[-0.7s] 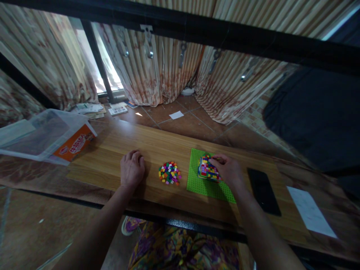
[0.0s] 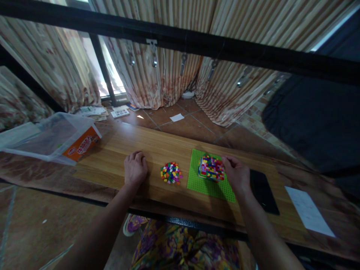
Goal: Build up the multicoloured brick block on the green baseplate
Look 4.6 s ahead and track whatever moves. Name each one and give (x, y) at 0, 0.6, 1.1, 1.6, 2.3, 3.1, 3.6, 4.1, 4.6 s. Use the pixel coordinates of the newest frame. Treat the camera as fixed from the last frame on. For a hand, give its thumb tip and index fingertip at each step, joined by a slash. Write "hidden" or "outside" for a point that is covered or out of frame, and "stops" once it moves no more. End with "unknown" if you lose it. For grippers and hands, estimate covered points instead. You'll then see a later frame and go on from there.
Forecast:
small red-orange brick: hidden (178, 183) (190, 180) (216, 162) (213, 162) hidden hidden hidden hidden
right hand: (222, 157)/(219, 159) (180, 186)/(177, 184) (193, 182)/(188, 182) (218, 164)/(214, 164) (213, 162)/(212, 163) (213, 167)/(209, 164) (220, 168)/(215, 162) (214, 168)/(210, 162) (215, 170)/(209, 162)

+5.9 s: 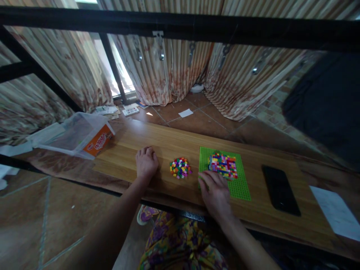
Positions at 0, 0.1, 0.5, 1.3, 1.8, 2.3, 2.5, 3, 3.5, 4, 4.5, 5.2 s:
small yellow brick: hidden hidden hidden (184, 168) (215, 169) (214, 161) (214, 162) hidden hidden hidden hidden hidden
small pale brick: hidden hidden hidden hidden hidden hidden hidden hidden hidden hidden (183, 176) (222, 167)
right hand: (201, 179)/(198, 174) (192, 178)/(188, 175) (186, 172)/(182, 169) (185, 170)/(181, 170) (217, 170)/(215, 168) (217, 161)/(212, 163) (218, 162)/(212, 164) (219, 164)/(211, 163) (220, 164)/(211, 164) (200, 178)/(194, 177) (184, 177)/(181, 179) (223, 168)/(221, 166)

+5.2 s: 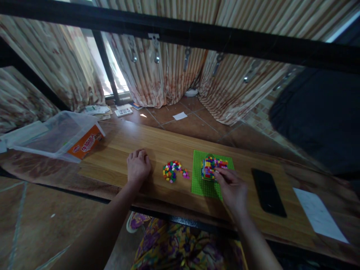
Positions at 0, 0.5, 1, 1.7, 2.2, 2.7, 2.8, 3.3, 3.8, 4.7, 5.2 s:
small pink brick: hidden hidden hidden hidden hidden hidden (184, 175) (185, 174) (217, 169) (215, 166) (215, 167)
right hand: (216, 172)/(214, 170) (213, 166)/(211, 166) (213, 167)/(212, 165) (214, 167)/(210, 168) (214, 168)/(209, 169) (188, 179)/(184, 179) (188, 177)/(184, 176) (189, 178)/(183, 174) (219, 171)/(215, 169) (218, 167)/(214, 167) (216, 167)/(214, 168)

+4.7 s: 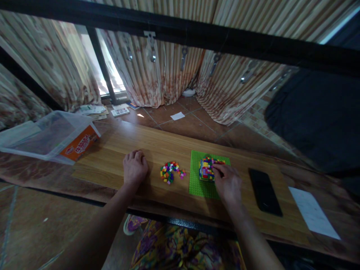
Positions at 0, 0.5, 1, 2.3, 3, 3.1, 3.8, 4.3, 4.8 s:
right hand: (215, 167)/(212, 167) (214, 167)/(211, 168) (216, 166)/(215, 169) (214, 165)/(213, 168) (214, 168)/(212, 169) (214, 168)/(213, 168) (215, 172)/(211, 166) (217, 173)/(212, 165) (188, 184)/(184, 181)

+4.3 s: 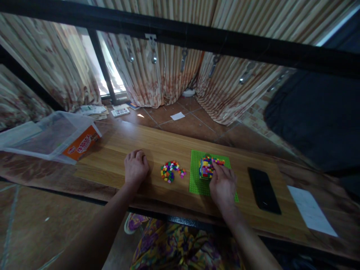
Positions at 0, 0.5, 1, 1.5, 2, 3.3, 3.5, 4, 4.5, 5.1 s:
small magenta brick: hidden (182, 176) (180, 175) (215, 166) (213, 164) (213, 164) hidden hidden hidden hidden
small magenta brick: hidden hidden hidden (184, 172) (184, 172) (184, 172) (184, 172) (184, 173) (188, 174) (216, 163)
right hand: (216, 172)/(212, 164) (188, 183)/(184, 180) (181, 178)/(178, 179) (217, 168)/(214, 166) (214, 166)/(214, 157) (214, 163)/(215, 160) (211, 167)/(210, 163) (186, 175)/(180, 170) (192, 177)/(185, 174) (218, 164)/(216, 163)

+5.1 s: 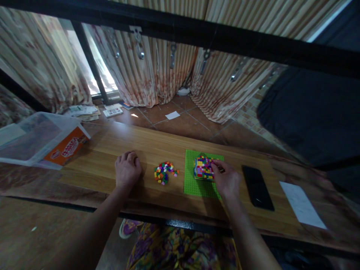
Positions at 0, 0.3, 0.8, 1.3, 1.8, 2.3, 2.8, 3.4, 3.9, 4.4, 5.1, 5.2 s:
small red-orange brick: (178, 172) (178, 172) (178, 172) (178, 172) (178, 172) (178, 170) (182, 172) (213, 162) (211, 161) (211, 162) hidden hidden
right hand: (213, 163)/(211, 162) (211, 162)/(208, 163) (212, 162)/(209, 163) (212, 166)/(207, 162) (215, 168)/(211, 161) (181, 174)/(175, 172) (184, 176)/(178, 174) (216, 162)/(210, 162) (214, 161)/(209, 159) (213, 163)/(209, 163) (203, 173)/(198, 170) (191, 178)/(184, 176)

